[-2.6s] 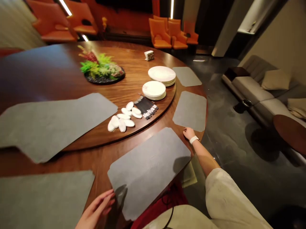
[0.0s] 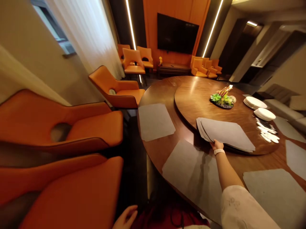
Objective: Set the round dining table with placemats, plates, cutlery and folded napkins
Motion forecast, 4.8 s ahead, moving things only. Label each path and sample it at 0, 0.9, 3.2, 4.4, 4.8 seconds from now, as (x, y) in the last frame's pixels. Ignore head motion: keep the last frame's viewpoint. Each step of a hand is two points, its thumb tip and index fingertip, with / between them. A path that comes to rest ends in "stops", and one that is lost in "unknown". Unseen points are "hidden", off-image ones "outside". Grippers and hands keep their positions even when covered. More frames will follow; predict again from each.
stack of grey placemats: (225, 134) (193, 110) (184, 99) stops
right hand: (213, 139)/(217, 138) (181, 115)/(183, 116) (146, 95)/(145, 95) (141, 97)/(141, 97) (142, 95)/(141, 94)

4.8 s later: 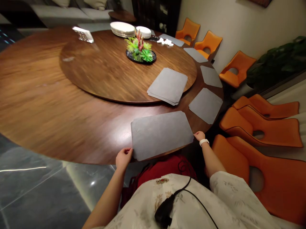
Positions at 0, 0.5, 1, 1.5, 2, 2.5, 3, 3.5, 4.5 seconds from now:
stack of grey placemats: (168, 86) (168, 85) (152, 86) (134, 87) (129, 88) stops
grey placemat: hidden hidden hidden hidden hidden (72, 125) (56, 131) (62, 129) (60, 129)
left hand: (133, 148)/(131, 149) (153, 118)/(151, 121) (129, 94)/(129, 96) (101, 89)/(99, 89) (96, 98)/(90, 98) (11, 129)/(20, 129) outside/(4, 127) (1, 128)/(11, 126) (38, 104)/(44, 106)
right hand: (194, 135)/(195, 135) (178, 99)/(179, 100) (142, 96)/(144, 95) (96, 97)/(99, 98) (106, 120)/(108, 121) (105, 143)/(114, 141) (88, 153)/(93, 150) (96, 151)/(99, 149) unknown

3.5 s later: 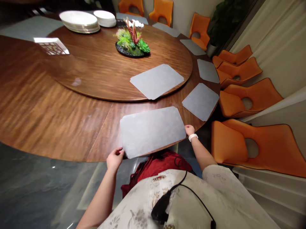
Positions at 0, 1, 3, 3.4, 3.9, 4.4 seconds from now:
stack of grey placemats: (157, 81) (157, 81) (65, 124) (59, 125) hidden hidden
grey placemat: hidden hidden hidden hidden (27, 124) outside
left hand: (123, 151)/(122, 148) (134, 120)/(134, 121) outside outside outside outside

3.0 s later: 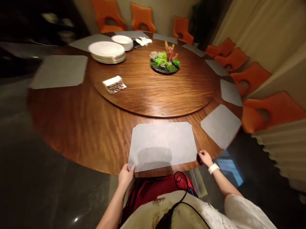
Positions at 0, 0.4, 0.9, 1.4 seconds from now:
stack of grey placemats: (163, 146) (157, 151) hidden hidden
grey placemat: hidden hidden (180, 147) (144, 154)
grey placemat: hidden hidden (145, 156) (63, 145)
left hand: (135, 164)/(131, 169) (128, 170)/(123, 174) (101, 160)/(102, 161) (4, 124)/(8, 129)
right hand: (198, 154)/(199, 155) (197, 163)/(194, 163) (182, 169)/(181, 175) (92, 168)/(94, 171)

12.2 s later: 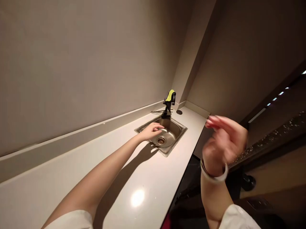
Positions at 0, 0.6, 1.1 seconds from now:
left hand: (162, 132)/(163, 130) (167, 97)/(168, 96) (165, 81)/(161, 81)
right hand: (200, 116)/(193, 109) (174, 95)/(173, 95) (181, 83)/(183, 84)

